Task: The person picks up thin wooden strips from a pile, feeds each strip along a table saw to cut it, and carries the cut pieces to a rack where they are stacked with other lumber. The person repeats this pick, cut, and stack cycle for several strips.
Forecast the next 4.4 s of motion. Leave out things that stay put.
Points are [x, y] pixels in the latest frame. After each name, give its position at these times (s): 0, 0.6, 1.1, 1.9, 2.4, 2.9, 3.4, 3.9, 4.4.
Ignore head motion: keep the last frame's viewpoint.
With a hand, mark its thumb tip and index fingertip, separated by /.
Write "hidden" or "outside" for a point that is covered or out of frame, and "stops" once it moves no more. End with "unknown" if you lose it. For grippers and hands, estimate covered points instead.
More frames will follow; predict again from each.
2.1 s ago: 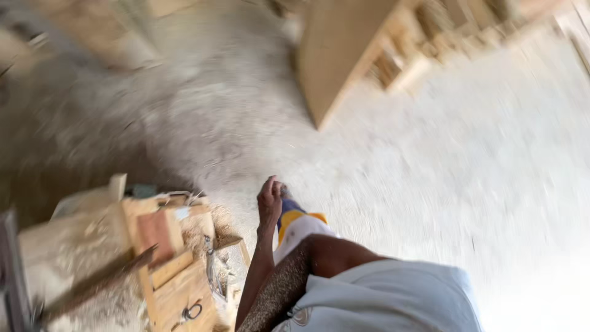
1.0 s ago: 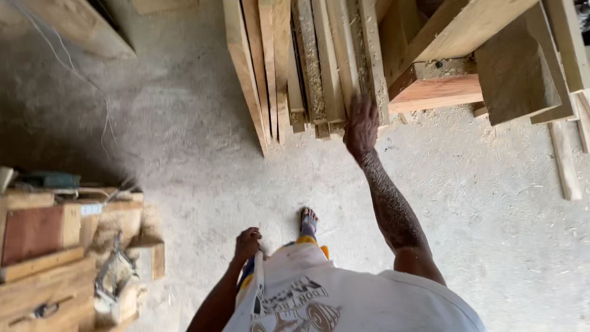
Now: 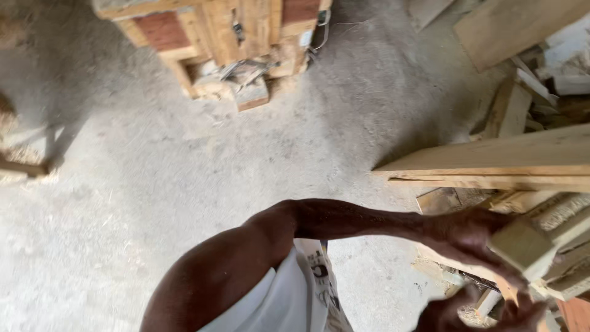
long pale wooden strip: [524, 249] [235, 56] outside outside outside outside outside outside outside
left hand: [502, 265]/[528, 235] outside outside outside outside outside outside outside outside
right hand: [468, 271]/[532, 309] [294, 156]/[297, 156] [241, 56]/[246, 63] [220, 25]/[237, 16] [216, 13]/[233, 3] [210, 5]/outside [208, 4]/outside outside outside

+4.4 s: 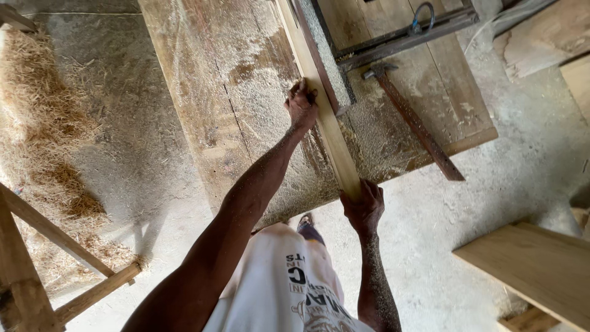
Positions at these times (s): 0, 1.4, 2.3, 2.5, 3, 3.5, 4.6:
long pale wooden strip: [313, 85] [300, 62] [295, 55] [292, 51] [292, 53] [282, 37] outside
left hand: [315, 93]/[306, 76] [309, 89]/[301, 75] [299, 59]/[289, 44] [296, 64]/[289, 42] [207, 100]/[206, 91] [192, 119]/[175, 109] [182, 18]/outside
right hand: [342, 193]/[358, 179] [317, 140]/[334, 128] [323, 138]/[317, 151] [317, 129]/[314, 136] [307, 110]/[301, 117] [299, 89]/[295, 93] [270, 42]/[265, 37]

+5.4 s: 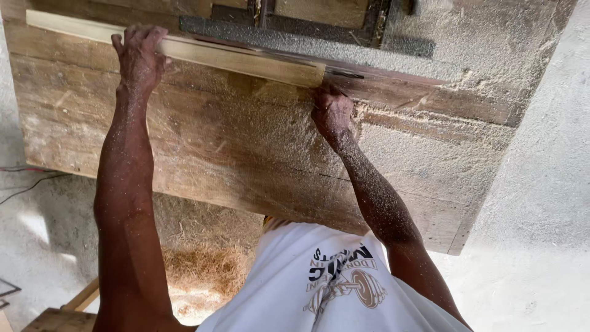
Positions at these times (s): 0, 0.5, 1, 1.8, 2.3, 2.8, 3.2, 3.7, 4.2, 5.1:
long pale wooden strip: [180, 50] [103, 27] [10, 77] [202, 205] [236, 292] outside outside outside outside outside
thin wooden slat: hidden hidden hidden [249, 160] outside outside outside outside hidden hidden
left hand: [174, 50]/[171, 22] [120, 42]/[116, 18] [78, 76]/[83, 60] [275, 174]/[281, 171] [277, 320]/[267, 329] outside outside outside outside outside
right hand: [313, 87]/[315, 91] [264, 91]/[271, 97] [201, 118]/[194, 92] [321, 178]/[323, 182] [276, 188]/[283, 184] [293, 223]/[296, 212] [327, 262]/[323, 248] outside outside outside

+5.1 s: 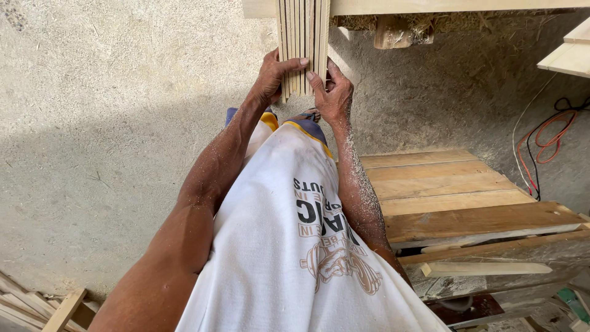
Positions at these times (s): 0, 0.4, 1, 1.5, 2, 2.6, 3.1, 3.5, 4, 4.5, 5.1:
long pale wooden strip: [487, 269] [487, 269] [487, 269] [487, 269] [487, 269] [487, 269] [487, 269] [487, 269] [487, 269] [487, 269] [448, 291]
bundle of thin wooden slats: [303, 39] [303, 37] [305, 34] [306, 26] outside outside outside outside outside outside [297, 14]
left hand: [304, 65]/[302, 53] [304, 64]/[301, 50] [304, 63]/[301, 47] [293, 59]/[301, 44] [301, 41]/[296, 28] [308, 14]/outside [324, 42]/outside outside outside outside [393, 81]/[401, 69]
right hand: [309, 75]/[319, 58] [305, 73]/[317, 55] [289, 78]/[317, 51] [287, 80]/[316, 51] [291, 67]/[336, 45] [297, 74]/[290, 58] [354, 13]/[332, 4] [352, 12]/outside [312, 31]/[326, 2] [340, 40]/[358, 27] [414, 247]/[413, 253]

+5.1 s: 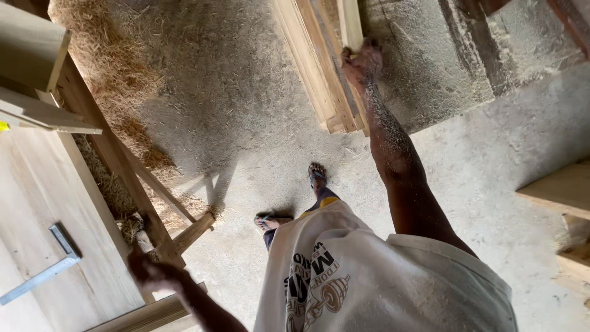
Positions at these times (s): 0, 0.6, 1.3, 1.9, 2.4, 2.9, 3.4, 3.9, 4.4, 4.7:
long pale wooden strip: [349, 20] [417, 116] outside outside outside outside outside outside outside outside
left hand: [136, 257]/[131, 249] [365, 120]/[372, 126] [497, 85]/[491, 74] [466, 51]/[457, 30] [462, 38]/[454, 17] [453, 27]/[445, 7] [448, 14]/outside outside [462, 25]/[454, 14] [464, 9]/outside
right hand: [348, 49]/[361, 39] [420, 229]/[438, 207] [519, 208]/[536, 186] [510, 168]/[525, 156] [505, 156]/[519, 143] [501, 144]/[514, 132] [497, 128]/[514, 118] [493, 112]/[511, 102] [487, 96]/[504, 87] [486, 85]/[501, 78]

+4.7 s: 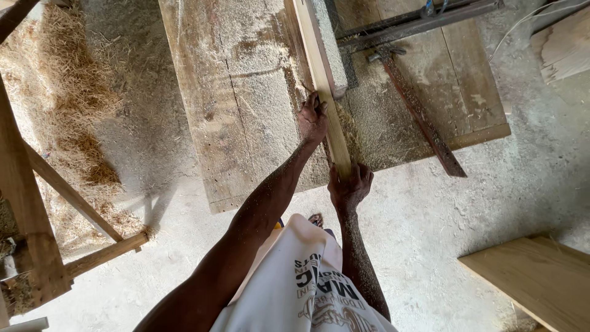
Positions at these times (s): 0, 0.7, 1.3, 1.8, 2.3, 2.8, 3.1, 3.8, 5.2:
long pale wooden strip: [319, 76] [315, 56] [314, 43] [314, 44] [309, 27] [306, 31] [306, 34] outside outside
left hand: [321, 90]/[311, 78] [319, 67]/[310, 49] [318, 90]/[312, 67] [314, 74]/[305, 48] [315, 59]/[300, 29] [209, 42]/[216, 30] [196, 61]/[202, 51] [197, 37]/[203, 30] outside
right hand: [335, 165]/[350, 161] [329, 129]/[342, 131] [317, 111]/[337, 101] [324, 119]/[327, 119] [313, 90]/[316, 95] [315, 70]/[315, 79] [314, 65]/[312, 78] [279, 60]/[282, 57] [280, 36]/[289, 30]

